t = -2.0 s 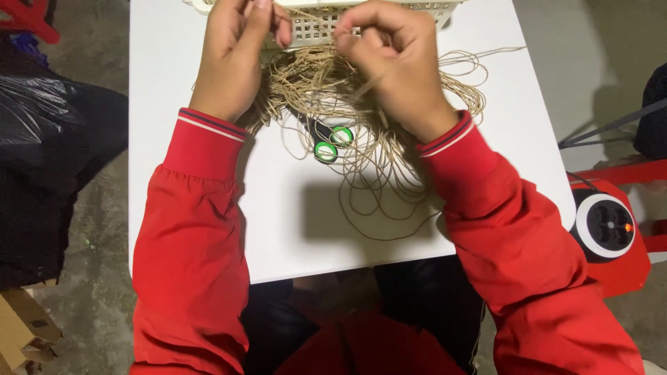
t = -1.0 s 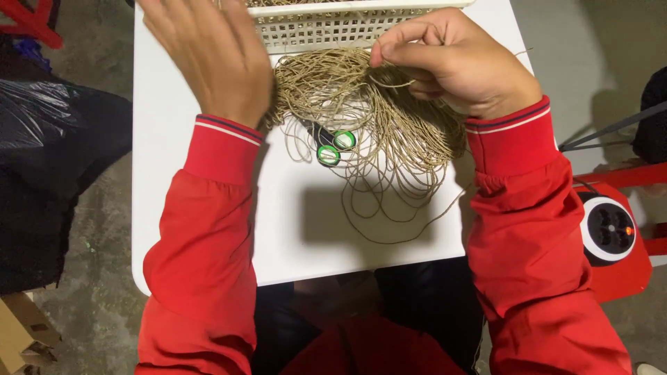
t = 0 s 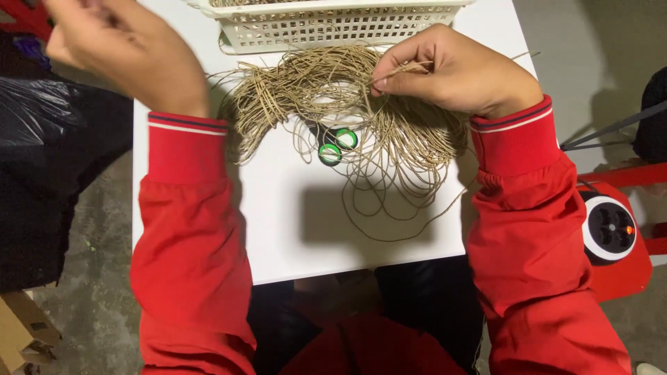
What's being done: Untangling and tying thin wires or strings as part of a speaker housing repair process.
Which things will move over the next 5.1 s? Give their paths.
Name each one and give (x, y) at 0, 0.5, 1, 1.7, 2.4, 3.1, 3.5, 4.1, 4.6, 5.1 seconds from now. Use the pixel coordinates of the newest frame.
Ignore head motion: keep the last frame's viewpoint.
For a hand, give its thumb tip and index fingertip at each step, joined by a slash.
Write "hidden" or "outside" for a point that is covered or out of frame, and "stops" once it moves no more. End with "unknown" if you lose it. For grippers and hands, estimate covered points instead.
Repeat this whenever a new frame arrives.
tan twine strand: (271, 54) (208, 36) (380, 68) (368, 58) (365, 27) (352, 16) (333, 9) (334, 56) (301, 3) (284, 39)
left hand: (91, 7)/(107, 15) (0, 9)/(42, 3) outside (346, 48)/(341, 65) (324, 36)/(324, 58) (283, 15)/(296, 32) (240, 3)/(266, 19) (309, 32)/(321, 40) outside outside
right hand: (377, 88)/(369, 91) (374, 82)/(370, 89) (379, 72)/(374, 83) (381, 63)/(369, 67) (414, 14)/(392, 19) (424, 2)/(430, 7) (401, 17)/(392, 20) (334, 79)/(340, 94) (409, 20)/(411, 46) (371, 82)/(373, 103)

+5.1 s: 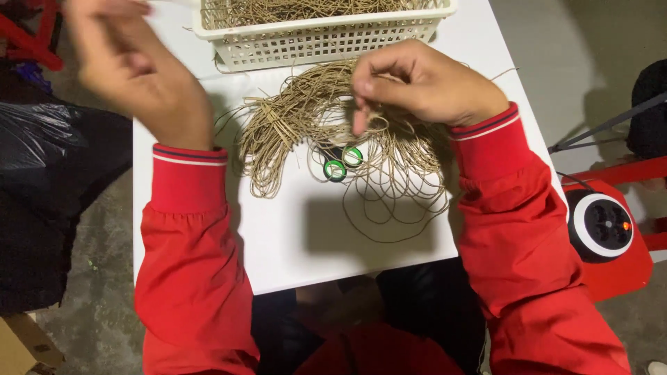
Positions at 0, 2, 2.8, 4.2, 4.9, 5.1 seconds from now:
tan twine strand: (271, 57) (386, 19) (390, 15) (335, 105) (372, 14) (389, 12)
left hand: (107, 4)/(137, 9) (227, 12)/(218, 40) (225, 15)/(247, 23) (316, 39)/(303, 56) outside (183, 7)/outside

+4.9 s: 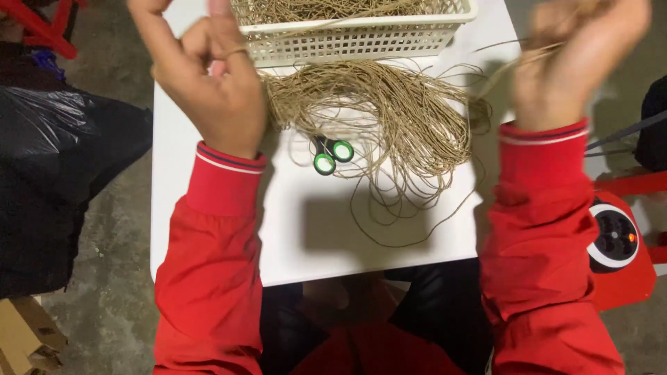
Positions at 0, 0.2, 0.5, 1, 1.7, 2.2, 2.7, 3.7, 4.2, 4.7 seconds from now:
tan twine strand: (396, 25) (412, 24) (355, 87) (455, 26) (375, 104) (499, 88) (376, 108) (521, 48) (492, 68) (489, 21)
left hand: (217, 3)/outside (219, 12)/outside (338, 77)/(348, 60) (275, 41)/(276, 20) (375, 102)/(378, 64) (338, 80)/(326, 99) (359, 97)/(352, 103) (350, 106)/(324, 130) (327, 108)/(333, 108) (310, 135)/(326, 28)
right hand: outside/(582, 23) outside/(608, 3) (340, 139)/(368, 68) outside/(589, 12) (349, 113)/(370, 133) (652, 13)/(614, 42) (354, 100)/(349, 78) (619, 35)/(636, 19) unknown

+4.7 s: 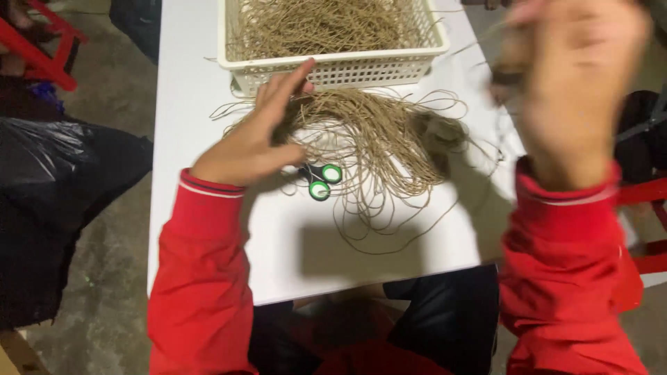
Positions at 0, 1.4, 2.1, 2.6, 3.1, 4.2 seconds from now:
tan twine strand: (459, 52) (470, 107) (471, 177) (396, 123) (166, 45) (383, 114)
left hand: (306, 154)/(319, 61) (216, 25)/(279, 54) (161, 31)/(200, 55) (357, 89)/(361, 98) (396, 141)/(393, 138) (408, 122)/(387, 80)
right hand: outside/(533, 19) (538, 12)/(511, 48) (630, 29)/(633, 50) unknown

